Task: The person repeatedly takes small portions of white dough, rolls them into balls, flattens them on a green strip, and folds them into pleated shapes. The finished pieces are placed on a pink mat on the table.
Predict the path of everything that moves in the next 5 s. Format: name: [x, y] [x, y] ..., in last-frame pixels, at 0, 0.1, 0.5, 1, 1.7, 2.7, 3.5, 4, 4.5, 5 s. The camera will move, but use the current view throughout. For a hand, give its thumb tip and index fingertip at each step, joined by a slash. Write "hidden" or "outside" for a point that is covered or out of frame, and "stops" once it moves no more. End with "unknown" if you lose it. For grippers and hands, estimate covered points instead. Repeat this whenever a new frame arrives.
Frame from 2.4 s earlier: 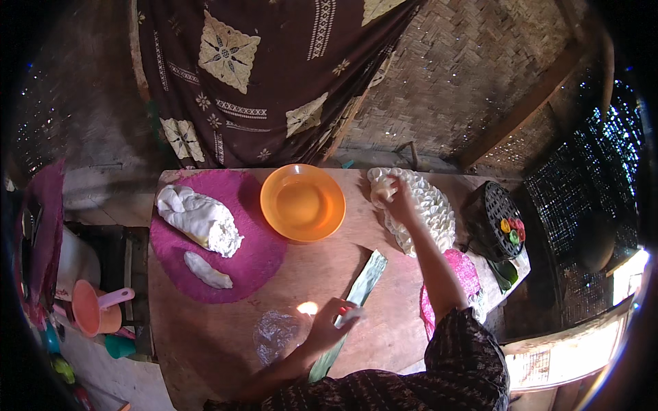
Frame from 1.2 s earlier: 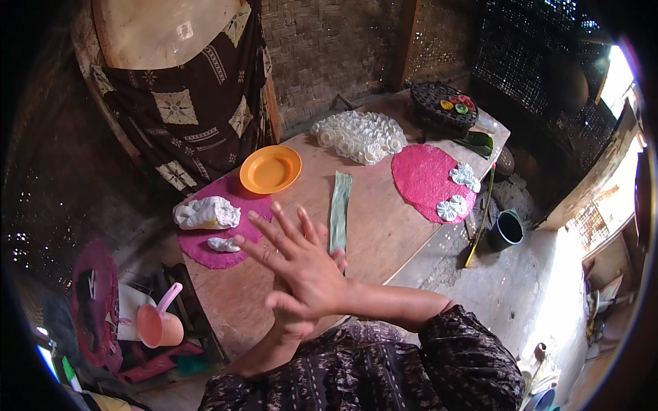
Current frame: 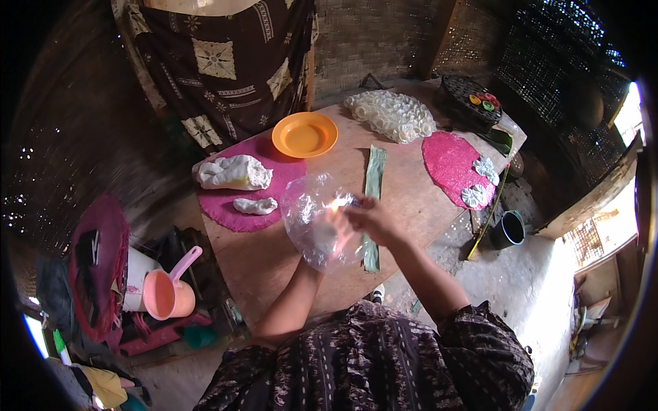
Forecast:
clear plastic sheet: [319, 218] [320, 231] [355, 221] [352, 226] [377, 174] [392, 199] stops
small white dough lump: [325, 236] [334, 237] [376, 208] [374, 215] [380, 163] [404, 190] [401, 194] stops
pleated white dough piece: hidden hidden hidden hidden [372, 186] [367, 206] [397, 193] hidden hidden hidden
left hand: [321, 215]/[338, 210] [322, 214]/[339, 214] [373, 255]/[376, 245] [379, 274]/[376, 259] [380, 261]/[375, 244] [384, 204]/[384, 200] [413, 191]/[409, 184] [432, 203]/[420, 179] [422, 204]/[420, 205] [423, 202]/[421, 200]
right hand: [342, 211]/[337, 202] [332, 232]/[338, 223] [366, 214]/[371, 214] [368, 232]/[382, 207] [363, 179]/[381, 160] [400, 191]/[403, 193] [425, 190]/[422, 173] [444, 196]/[444, 189] [446, 229]/[433, 219] [489, 212]/[480, 196]

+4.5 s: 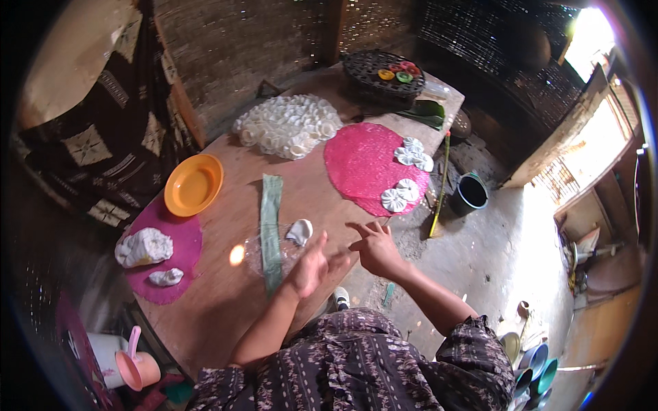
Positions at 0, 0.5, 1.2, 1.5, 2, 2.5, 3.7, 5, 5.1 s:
clear plastic sheet: [265, 257] [265, 257] [265, 257] [265, 257] [265, 257] [265, 257] [255, 266] [253, 245] [253, 245]
small white dough lump: [299, 232] [299, 232] [299, 232] [299, 232] [299, 232] [299, 232] [318, 219] [286, 228] [285, 225]
pleated white dough rosette: [407, 190] [409, 190] [353, 198] [316, 213] [277, 210] [269, 129] hidden hidden hidden
left hand: [320, 238]/[328, 230] [322, 234]/[327, 225] [328, 189]/[335, 186] [283, 204]/[299, 204] [271, 223]/[250, 208] [267, 224]/[253, 213] [256, 223]/[254, 227] [311, 342]/[298, 322] [312, 342]/[298, 322]
right hand: [366, 250]/[348, 242] [428, 204]/[412, 189] [380, 204]/[362, 195] [341, 224]/[323, 211] [286, 215]/[281, 184] [271, 133]/[260, 107] [321, 205]/[315, 214] [278, 241]/[287, 218] [278, 235]/[286, 214]

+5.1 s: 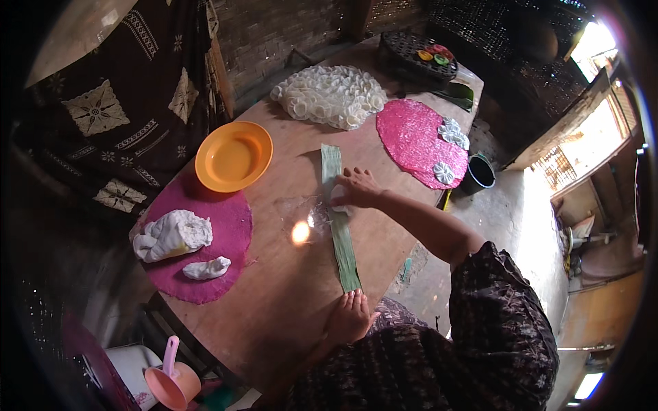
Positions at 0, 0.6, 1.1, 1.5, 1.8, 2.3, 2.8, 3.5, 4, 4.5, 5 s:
clear plastic sheet: [311, 218] [333, 220] [347, 239] stops
small white dough lump: [339, 195] [351, 194] [362, 193] [372, 192] stops
pleated white dough piece: hidden [337, 229] [361, 206] [346, 203] [353, 197] [370, 193] [387, 189] [418, 172] hidden hidden hidden
pleated white dough rosette: [462, 142] [462, 142] [462, 142] [462, 142] [462, 142] [462, 142] [462, 142] [462, 142] [461, 140] [465, 131] [391, 178]
left hand: [377, 316]/[362, 297] [342, 241]/[320, 223] [369, 206]/[369, 201] [327, 203]/[337, 198] [355, 197]/[350, 193] [384, 201]/[380, 191] [377, 189]/[375, 180] [389, 203]/[384, 193] [353, 192]/[358, 181] [354, 182]/[356, 171] [331, 170]/[334, 158]
right hand: [332, 206]/[336, 184] [338, 199]/[348, 190] [376, 187]/[377, 192] [368, 187]/[363, 175] [367, 188]/[360, 193] [397, 198]/[391, 188] [405, 182]/[397, 172] [437, 175]/[419, 173] [472, 149]/[459, 139] [468, 146]/[465, 132] [399, 198]/[389, 180]

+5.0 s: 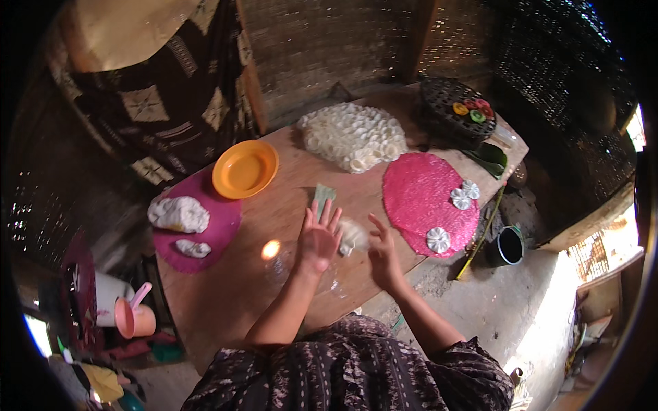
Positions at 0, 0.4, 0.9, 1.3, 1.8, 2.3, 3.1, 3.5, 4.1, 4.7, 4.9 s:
clear plastic sheet: [302, 271] [302, 271] [302, 271] [302, 271] [302, 271] [311, 266] [298, 290] [305, 288] [319, 226] [283, 262] [270, 278]
small white dough lump: [347, 248] [347, 248] [347, 248] [347, 248] [347, 248] [345, 242] [310, 273] [319, 271] [332, 220] [316, 247] [338, 238]
pleated white dough rosette: [353, 233] [300, 265] [274, 266] [332, 146] [315, 140] hidden hidden hidden hidden hidden hidden
left hand: [306, 209]/[319, 199] [274, 219]/[296, 207] [260, 236]/[266, 202] [278, 251]/[273, 233] [279, 255]/[272, 241] [296, 259]/[291, 256] [266, 304]/[264, 293] [312, 349]/[310, 324] [316, 353]/[312, 329] [284, 252]/[285, 242] [278, 258]/[271, 239]
right hand: [365, 254]/[354, 234] [336, 275]/[312, 261] [293, 261]/[286, 249] [350, 145]/[337, 124] [327, 150]/[324, 123] [353, 242]/[362, 229] [308, 274]/[311, 270] [321, 280]/[324, 261] [325, 223]/[338, 209] [309, 249]/[317, 241] [337, 241]/[346, 233]

